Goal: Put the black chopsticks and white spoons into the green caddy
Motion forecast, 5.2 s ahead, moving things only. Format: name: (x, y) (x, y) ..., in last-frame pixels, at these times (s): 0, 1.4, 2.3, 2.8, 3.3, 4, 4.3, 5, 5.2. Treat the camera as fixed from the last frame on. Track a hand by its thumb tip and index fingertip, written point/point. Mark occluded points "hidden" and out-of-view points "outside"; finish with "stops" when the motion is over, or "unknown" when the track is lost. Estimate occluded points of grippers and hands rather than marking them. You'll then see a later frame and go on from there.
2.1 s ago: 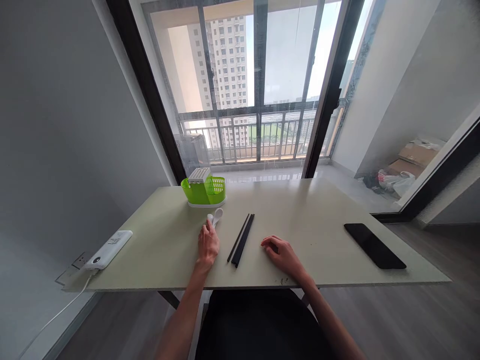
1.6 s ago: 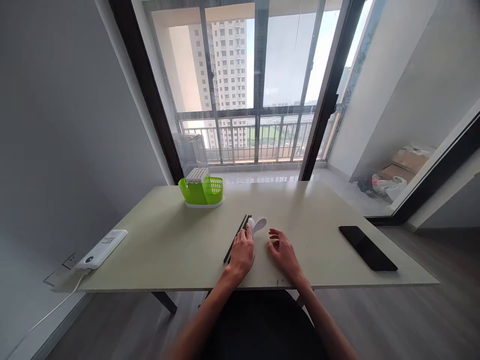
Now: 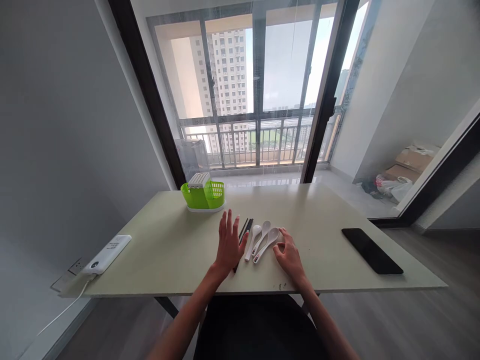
green utensil caddy: (204, 195) (205, 195) (250, 198) stops
pair of black chopsticks: (243, 230) (243, 230) (243, 230) (243, 230) (243, 230) (239, 240) (238, 240) (234, 236) (231, 236)
left hand: (246, 233)/(242, 215) (221, 216)/(221, 201) (262, 219)/(271, 205) (235, 217)/(237, 218) (243, 239)/(238, 240) (241, 240)/(238, 240) (241, 242)/(238, 240) (236, 237)/(235, 234) (234, 235)/(232, 235)

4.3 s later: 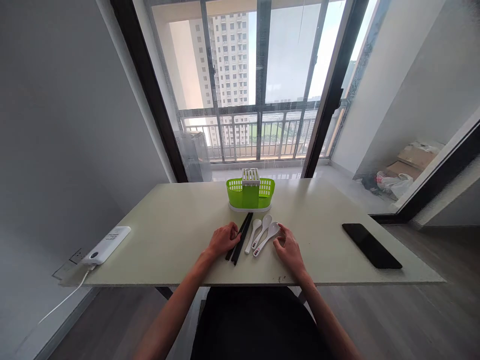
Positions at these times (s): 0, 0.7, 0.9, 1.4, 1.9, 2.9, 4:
pair of black chopsticks: (239, 233) (235, 229) (232, 229) (227, 228) (226, 225) (245, 190) (249, 191)
left hand: (240, 235)/(237, 233) (235, 230)/(234, 228) (233, 228)/(231, 228) (228, 226)/(225, 227) (226, 225)/(224, 227) (243, 195)/(244, 193) (249, 194)/(246, 195)

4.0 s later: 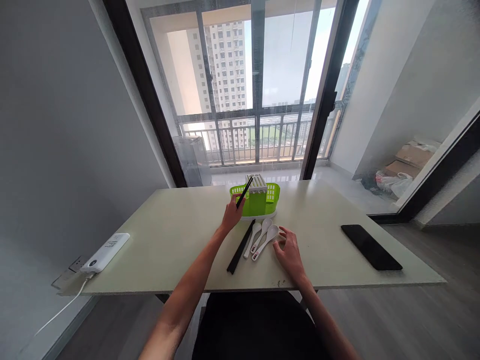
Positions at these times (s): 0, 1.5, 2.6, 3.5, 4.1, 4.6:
pair of black chopsticks: (241, 198) (247, 222) (246, 231) (219, 183) (237, 185) (243, 182)
left hand: (247, 198)/(244, 199) (242, 212)/(251, 219) (235, 224)/(238, 224) (217, 178)/(217, 180) (241, 180)/(238, 181) (244, 180)/(238, 178)
right hand: (276, 240)/(278, 228) (270, 237)/(266, 244) (266, 242)/(262, 242) (267, 241)/(265, 235) stops

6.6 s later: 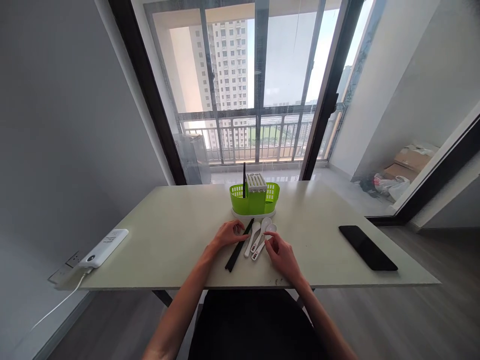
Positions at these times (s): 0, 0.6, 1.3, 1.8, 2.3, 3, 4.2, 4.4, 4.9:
pair of black chopsticks: (238, 246) (234, 244) (233, 242) (232, 241) (233, 238) (226, 225) (251, 218) stops
left hand: (249, 236)/(244, 231) (242, 235)/(243, 227) (244, 232)/(241, 231) (244, 230)/(241, 230) (243, 229)/(240, 228) (237, 222)/(236, 222) (247, 205)/(253, 214) (248, 206)/(257, 213) (251, 206)/(262, 208)
right hand: (266, 241)/(263, 235) (266, 242)/(263, 236) (266, 241)/(263, 236) (266, 242)/(263, 236) (266, 242)/(263, 236) (267, 241)/(264, 237) (267, 239)/(257, 244) (268, 238)/(260, 242) (272, 237)/(264, 239)

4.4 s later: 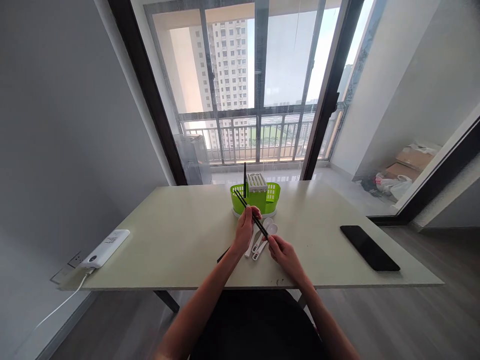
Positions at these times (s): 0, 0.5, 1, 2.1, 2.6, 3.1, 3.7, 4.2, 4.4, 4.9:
pair of black chopsticks: (253, 217) (255, 216) (254, 215) (218, 181) (230, 180) (239, 182) (243, 181) stops
pair of black chopsticks: (223, 255) (223, 255) (223, 255) (223, 255) (223, 255) (223, 255) (223, 255) (223, 255) (223, 255) (241, 233)
left hand: (249, 207)/(258, 213) (252, 206)/(263, 209) (252, 206)/(257, 209) (210, 174)/(209, 175) (231, 174)/(229, 176) (241, 177)/(238, 177) (229, 183)/(228, 182) (246, 234)/(241, 230) (248, 242)/(244, 236) (244, 235)/(242, 230)

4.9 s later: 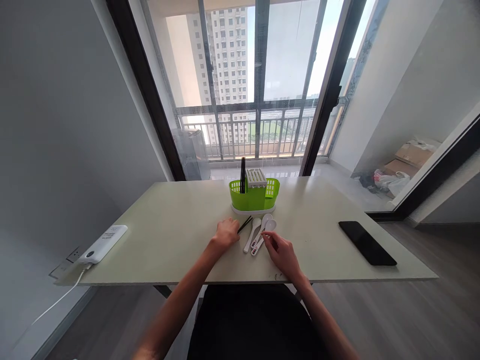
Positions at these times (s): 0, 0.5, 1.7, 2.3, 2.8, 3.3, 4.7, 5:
pair of black chopsticks: (239, 229) (255, 217) (259, 218) (258, 218) (252, 216) (250, 213) (234, 175) (235, 175)
left hand: (242, 231)/(240, 225) (257, 218)/(255, 216) (256, 212)/(258, 210) (254, 213)/(254, 212) (245, 207)/(244, 207) (242, 204)/(242, 204) (237, 173)/(233, 172) (238, 175)/(234, 174)
right hand: (265, 238)/(261, 237) (265, 238)/(260, 235) (267, 237)/(260, 231) (267, 238)/(260, 233) (264, 238)/(263, 239) (269, 237)/(269, 248) (262, 238)/(264, 248) (262, 238)/(264, 248)

